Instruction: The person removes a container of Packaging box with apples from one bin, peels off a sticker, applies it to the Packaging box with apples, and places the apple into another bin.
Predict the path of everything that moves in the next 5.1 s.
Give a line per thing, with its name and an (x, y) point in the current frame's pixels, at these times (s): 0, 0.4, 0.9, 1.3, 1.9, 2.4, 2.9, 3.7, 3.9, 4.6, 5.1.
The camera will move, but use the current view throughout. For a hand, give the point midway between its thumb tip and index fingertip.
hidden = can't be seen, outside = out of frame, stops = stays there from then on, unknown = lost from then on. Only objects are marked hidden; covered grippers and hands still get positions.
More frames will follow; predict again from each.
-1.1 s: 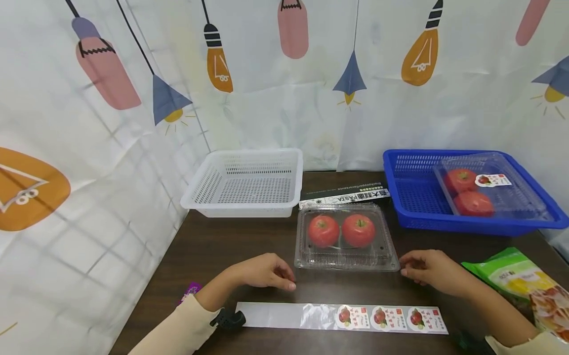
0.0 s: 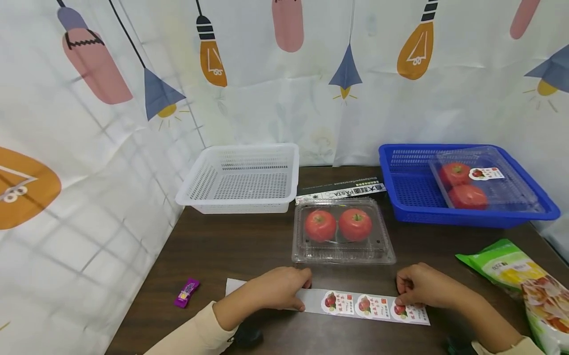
white sticker backing strip: (327, 302) (323, 300) (319, 302) (315, 307) (316, 309) (317, 308) (316, 302) (319, 306) stops
apple label sticker: (338, 303) (333, 301) (331, 300) hidden hidden hidden (336, 303) (360, 252) (354, 241) (341, 229) (341, 229)
left hand: (297, 304) (312, 303) (315, 299) (313, 300) (316, 297) (307, 299) (298, 297) (287, 284) (285, 266) (290, 240) (291, 239)
right hand: (392, 302) (383, 303) (327, 310) (313, 316) (313, 317) (315, 317) (321, 298) (342, 237) (340, 230) (325, 225) (325, 226)

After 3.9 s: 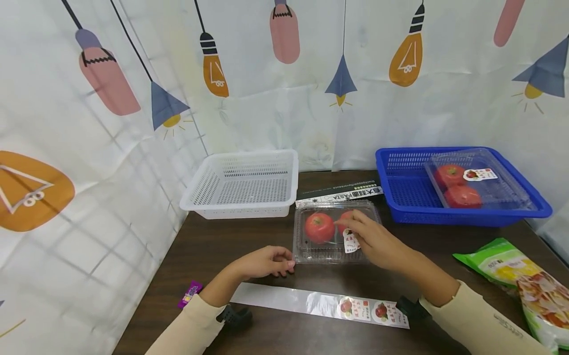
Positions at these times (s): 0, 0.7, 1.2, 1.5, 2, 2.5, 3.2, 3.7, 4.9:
apple label sticker: (351, 240) (339, 229) (339, 229) (337, 230) (338, 228) (337, 227) (337, 226) (337, 226) (334, 235)
left hand: (285, 267) (290, 241) (291, 240) (291, 241) (291, 239) (291, 238) (292, 238) (290, 236) (297, 247)
right hand: (337, 230) (323, 225) (323, 227) (321, 228) (318, 223) (321, 211) (329, 217) (330, 223) (360, 232)

